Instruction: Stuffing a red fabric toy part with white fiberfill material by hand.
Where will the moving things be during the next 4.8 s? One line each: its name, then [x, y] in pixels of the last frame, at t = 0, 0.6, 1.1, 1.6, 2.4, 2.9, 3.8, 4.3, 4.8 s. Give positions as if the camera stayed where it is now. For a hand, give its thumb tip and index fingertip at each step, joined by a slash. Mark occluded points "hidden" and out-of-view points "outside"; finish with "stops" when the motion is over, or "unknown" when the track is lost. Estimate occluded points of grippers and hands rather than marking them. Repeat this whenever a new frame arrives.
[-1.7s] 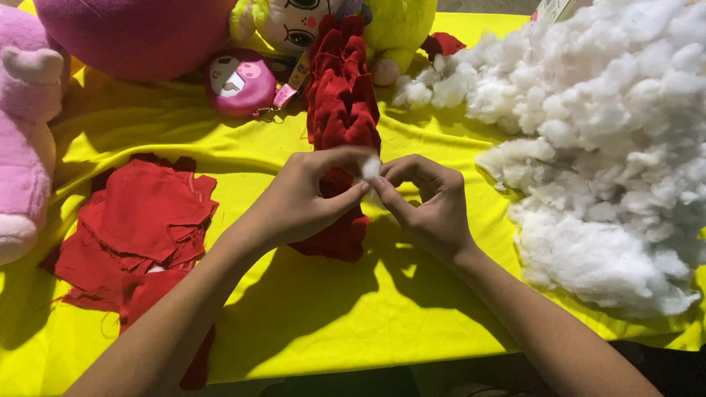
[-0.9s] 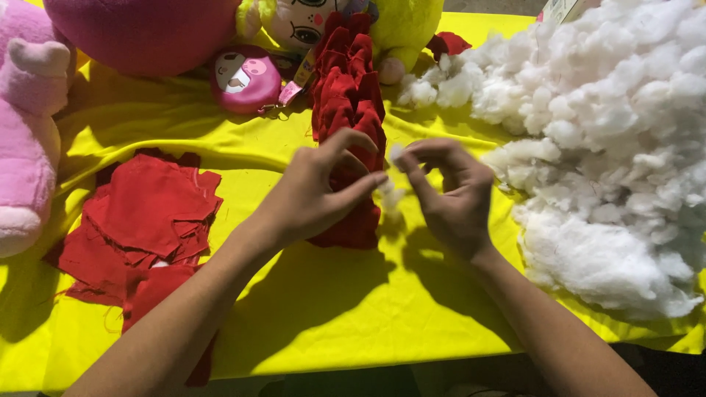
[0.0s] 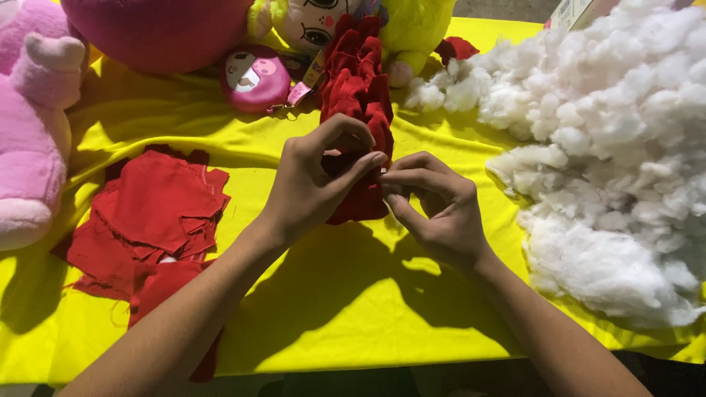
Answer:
red fabric toy part: [360, 193] [363, 190] [366, 201] [362, 195] [368, 193] [364, 187] [363, 189] [362, 203] [334, 226]
small white fiberfill tuft: [384, 172] [387, 171] [389, 170] hidden hidden hidden hidden hidden [375, 203]
left hand: [384, 152]/[376, 143] [379, 144]/[372, 135] [380, 152]/[380, 156] [377, 146]/[382, 148] [384, 145]/[388, 151] [376, 138]/[381, 142] [373, 132]/[378, 138] [386, 150]/[392, 157] [367, 188]/[371, 172]
right hand: [385, 195]/[378, 178] [382, 197]/[381, 175] [386, 180]/[394, 169] [377, 192]/[371, 183] [367, 199]/[365, 189] [367, 196]/[380, 166] [370, 185]/[381, 160] [378, 196]/[362, 189] [380, 212]/[373, 194]

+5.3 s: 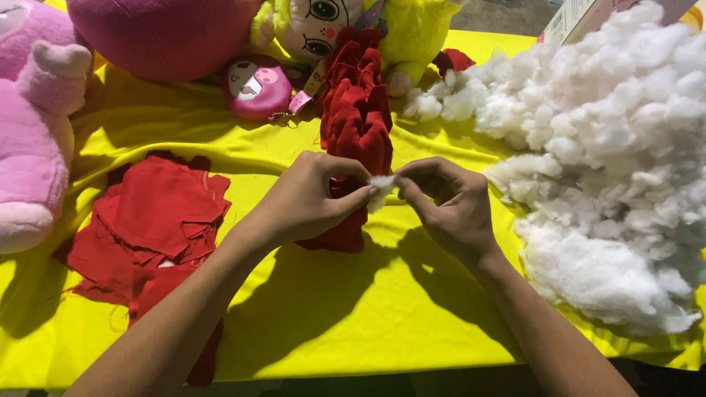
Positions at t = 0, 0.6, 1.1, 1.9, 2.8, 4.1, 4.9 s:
red fabric toy part: [338, 229] [338, 229] [338, 229] [356, 202] [359, 203] [364, 207] [344, 216]
small white fiberfill tuft: [381, 187] [390, 178] [404, 178] [382, 169] [384, 167] hidden [370, 196]
left hand: [371, 191]/[376, 191] [375, 187]/[379, 180] [387, 207]/[390, 200] [371, 153]/[379, 167] [380, 156]/[390, 163] [383, 149]/[394, 160] [374, 162]/[368, 162]
right hand: [397, 183]/[397, 173] [413, 167]/[421, 161] [400, 179]/[400, 167] [380, 199]/[384, 184] [376, 205]/[371, 193] [370, 198]/[374, 201] [372, 202]/[374, 195]

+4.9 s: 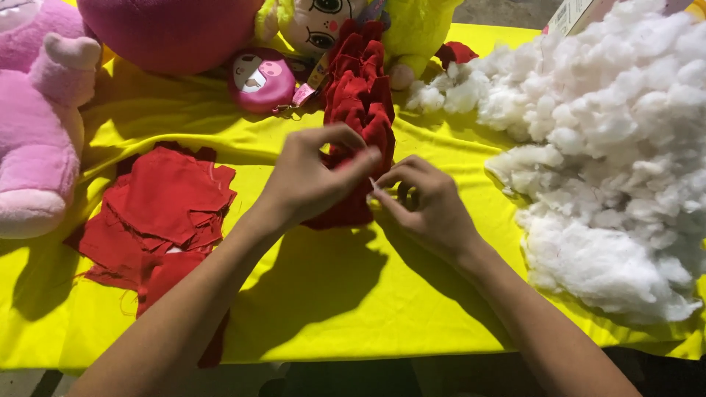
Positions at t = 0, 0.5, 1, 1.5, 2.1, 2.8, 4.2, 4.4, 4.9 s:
red fabric toy part: [347, 204] [346, 220] [362, 191] [356, 200] [363, 193] [346, 183] [349, 169] [355, 175] [357, 182]
small white fiberfill tuft: [373, 186] [429, 145] hidden hidden hidden hidden [389, 177] [401, 167] [403, 168]
left hand: [377, 151]/[371, 152] [384, 182]/[385, 178] [380, 148]/[385, 155] [377, 145]/[382, 152] [380, 140]/[385, 149] [367, 141]/[354, 133] [355, 197]/[374, 158] [367, 198]/[383, 171] [373, 205]/[391, 171]
right hand: [375, 192]/[377, 185] [426, 152]/[428, 134] [379, 191]/[380, 182] [381, 210]/[357, 203] [386, 186]/[376, 189] [369, 203]/[370, 183] [392, 174]/[388, 161] [401, 172]/[397, 155] [404, 174]/[407, 157]

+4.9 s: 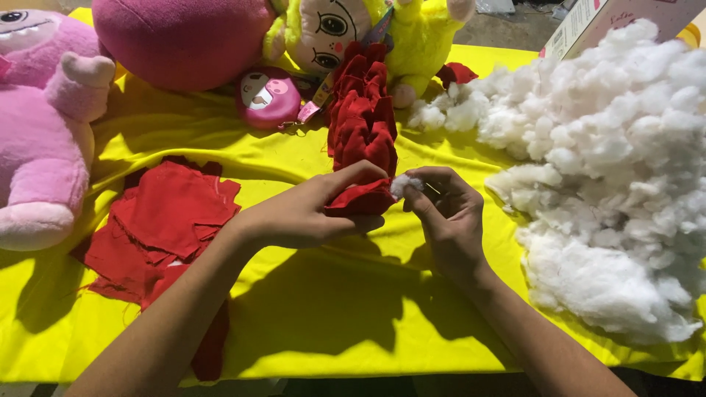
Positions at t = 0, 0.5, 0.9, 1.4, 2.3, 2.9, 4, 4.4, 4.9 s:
red fabric toy part: [360, 198] [372, 193] [365, 188] [367, 197] [362, 201] [366, 197] [372, 186] [373, 183] [372, 175]
left hand: [375, 222]/[393, 188] [379, 222]/[378, 187] [377, 211]/[373, 191] [382, 177]/[365, 197] [384, 171]/[374, 190] [380, 161]/[375, 181] [398, 202]/[401, 174] [391, 195]/[384, 181] [373, 182]/[363, 157]
right hand: [406, 191]/[409, 175] [416, 186]/[421, 168] [394, 193]/[396, 182] [377, 215]/[374, 218] [377, 218]/[372, 212] [388, 200]/[379, 194] [407, 195]/[411, 182] [454, 175]/[429, 183] [391, 199]/[401, 160]

